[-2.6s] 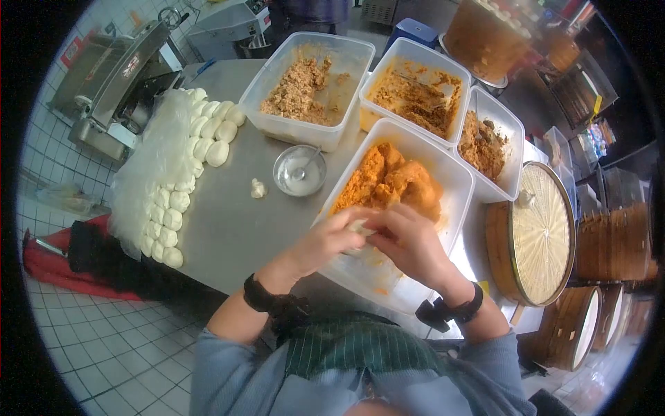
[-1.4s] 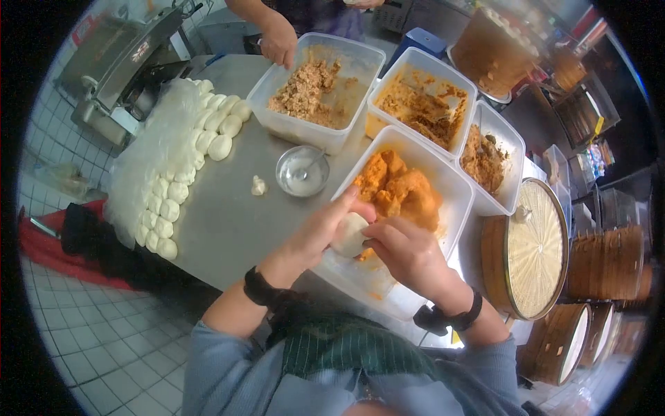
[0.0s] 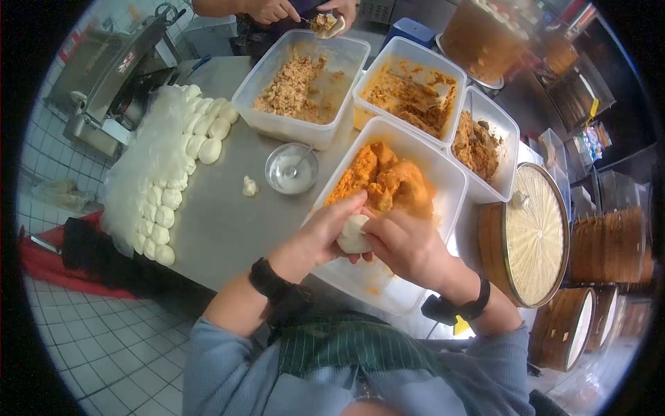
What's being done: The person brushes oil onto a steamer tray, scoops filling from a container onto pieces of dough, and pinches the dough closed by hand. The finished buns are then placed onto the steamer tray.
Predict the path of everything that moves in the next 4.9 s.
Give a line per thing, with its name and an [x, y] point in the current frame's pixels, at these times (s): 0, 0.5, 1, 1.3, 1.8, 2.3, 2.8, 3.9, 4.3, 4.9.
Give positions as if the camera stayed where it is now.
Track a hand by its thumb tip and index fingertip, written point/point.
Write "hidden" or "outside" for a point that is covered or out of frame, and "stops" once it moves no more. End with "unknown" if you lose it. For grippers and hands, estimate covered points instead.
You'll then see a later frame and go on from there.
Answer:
white pleated bun: [354, 235] [361, 253] [360, 230] [360, 230] [364, 250] [379, 237] [458, 236] [514, 226] stops
left hand: [360, 191]/[376, 223] [382, 211]/[391, 244] [356, 189]/[378, 213] [358, 192]/[378, 215] [386, 215]/[398, 240] [395, 201]/[406, 213] [468, 206]/[476, 218] [415, 199]/[423, 214] [398, 203]/[409, 217] [255, 224]/[282, 226]
right hand: [371, 246]/[368, 225] [381, 259]/[373, 245] [380, 236]/[383, 217] [382, 233]/[383, 217] [384, 258]/[381, 246] [417, 248]/[424, 228] [479, 259]/[506, 214] [519, 200]/[521, 189] [526, 205]/[531, 192] [516, 225]/[519, 217]

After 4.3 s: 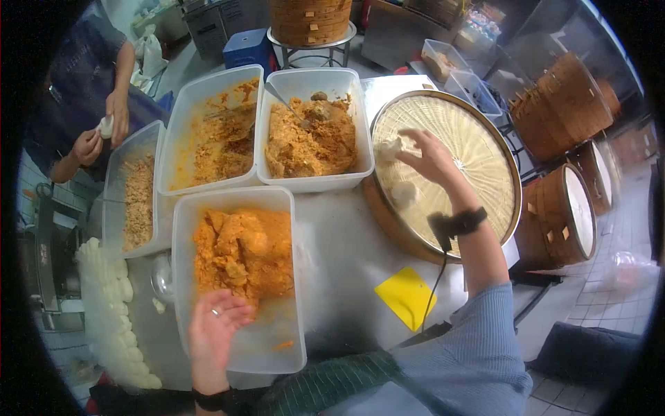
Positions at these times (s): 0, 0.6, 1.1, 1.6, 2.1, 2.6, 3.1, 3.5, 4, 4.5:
white dough piece: [153, 382] [153, 382] [157, 379] [147, 384] [161, 363] [166, 361] [170, 354] [150, 373] [143, 386] [176, 328]
left hand: [200, 295]/[227, 293] [145, 355]/[162, 346] [153, 384]/[159, 390] [145, 388]/[145, 384] [166, 367]/[158, 357] [163, 355]/[165, 353] [162, 351]/[165, 349] [140, 368]/[148, 359] [130, 378]/[129, 375] [167, 325]/[171, 307]
right hand: [398, 159]/[399, 138] [409, 184]/[410, 169] [259, 215]/[243, 179] [145, 390]/[130, 381] [158, 360]/[158, 350] [172, 361]/[156, 350] [175, 349]/[174, 342] [142, 376]/[141, 369] [238, 309]/[240, 306] [262, 291]/[266, 289]

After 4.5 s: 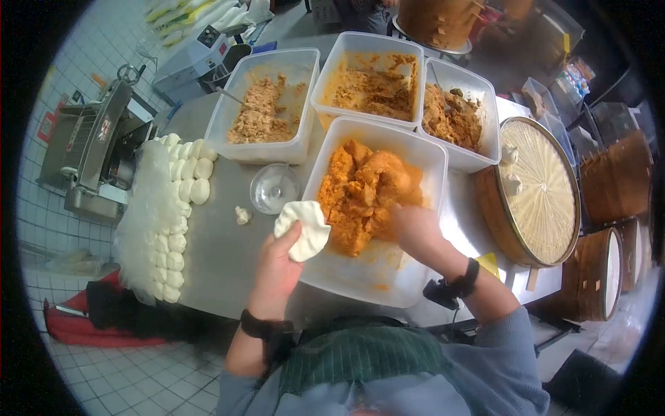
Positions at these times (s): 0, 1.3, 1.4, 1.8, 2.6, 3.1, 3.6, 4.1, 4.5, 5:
white dough piece: [302, 229] [308, 212] [286, 213] [257, 228] [273, 224] [264, 230] [297, 228] [289, 218] [292, 218] [311, 226]
metal fork: hidden [349, 222] [349, 207] hidden hidden [348, 216] [344, 234] [352, 235] [350, 223] [344, 224]
left hand: [295, 221]/[302, 207] [324, 210]/[322, 197] [305, 212]/[301, 196] [267, 223]/[267, 211] [261, 220]/[277, 206] [249, 219]/[269, 205] [322, 226]/[315, 204] [303, 215]/[299, 193] [301, 217]/[296, 195] [323, 226]/[318, 203]
right hand: [401, 222]/[405, 222] [377, 229]/[378, 229] [383, 219]/[385, 221] [349, 218]/[356, 222] [354, 207]/[360, 209] [363, 220]/[364, 222] [368, 244]/[359, 246] [383, 245]/[376, 244] [383, 238]/[369, 242] [376, 251]/[376, 245]

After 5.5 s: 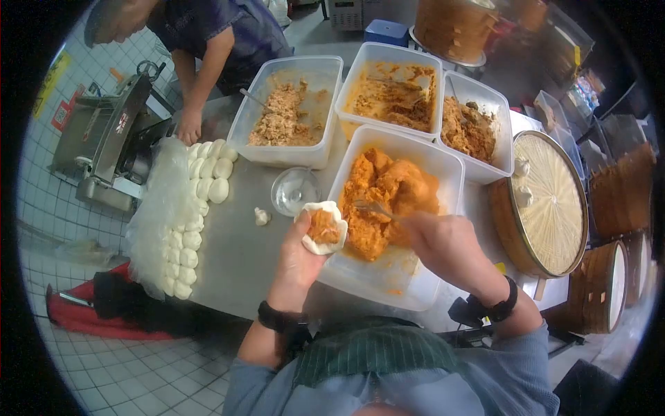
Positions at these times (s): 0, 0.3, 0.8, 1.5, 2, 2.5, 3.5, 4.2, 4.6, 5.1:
white dough piece: [323, 228] [303, 232] [297, 241] [310, 220] [311, 228] [330, 233] [345, 248] [338, 239] [338, 251] [337, 251]
metal fork: [376, 209] [379, 212] [367, 193] [349, 226] hidden hidden hidden hidden hidden hidden
left hand: [316, 219]/[319, 203] [303, 225]/[306, 210] [280, 228]/[296, 217] [313, 216]/[313, 204] [302, 222]/[307, 202] [327, 233]/[331, 210] [340, 249]/[347, 221] [329, 242]/[344, 215] [336, 248]/[350, 229] [336, 242]/[352, 232]
right hand: [414, 231]/[417, 231] [402, 224]/[410, 227] [385, 207]/[392, 212] [381, 235]/[374, 236] [388, 231]/[393, 229] [356, 234]/[358, 228] [361, 238]/[362, 225] [362, 234]/[362, 220] [355, 242]/[356, 227] [350, 243]/[352, 230]

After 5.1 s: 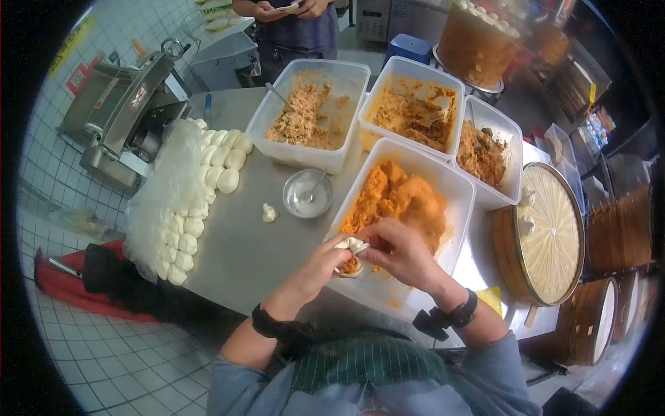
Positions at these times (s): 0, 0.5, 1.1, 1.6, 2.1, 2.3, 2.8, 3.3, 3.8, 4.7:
white dough piece: [350, 257] [350, 242] [348, 249] [351, 259] [342, 251] [342, 253] [345, 251] [340, 260] [340, 263] [340, 269]
left hand: [350, 248]/[365, 240] [353, 253]/[357, 230] [344, 253]/[358, 223] [349, 251]/[362, 239] [320, 221]/[358, 231] [318, 222]/[352, 230] [328, 219]/[358, 235] [324, 220]/[354, 243] [334, 219]/[355, 247] [343, 220]/[360, 255]
right hand: [365, 250]/[368, 238] [365, 248]/[366, 232] [362, 251]/[363, 235] [364, 253]/[360, 239] [356, 253]/[359, 235] [355, 254]/[359, 238] [357, 254]/[362, 240] [356, 264]/[354, 246] [358, 266]/[356, 253] [360, 277]/[355, 265]

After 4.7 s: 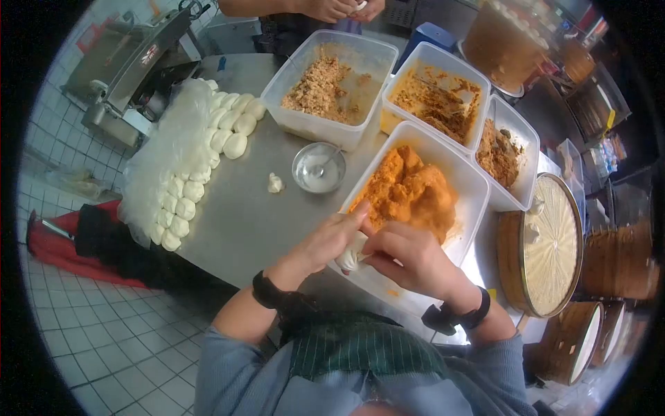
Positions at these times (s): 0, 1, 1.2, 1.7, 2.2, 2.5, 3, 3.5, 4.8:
white dough piece: [352, 253] [356, 254] [353, 258] [353, 263] [353, 239] [353, 243] [355, 260] [349, 232] [354, 251]
left hand: [362, 200]/[373, 240] [362, 206]/[381, 240] [372, 214]/[379, 247] [380, 223]/[378, 255] [353, 198]/[370, 226] [355, 201]/[374, 228] [372, 218]/[382, 254] [332, 189]/[362, 214] [353, 205]/[381, 228]
right hand: [374, 264]/[371, 251] [390, 271]/[376, 260] [384, 274]/[369, 263] [382, 279]/[365, 270] [374, 250]/[372, 224] [367, 255]/[366, 238] [369, 267]/[364, 256] [364, 247]/[368, 226] [381, 264]/[378, 225]

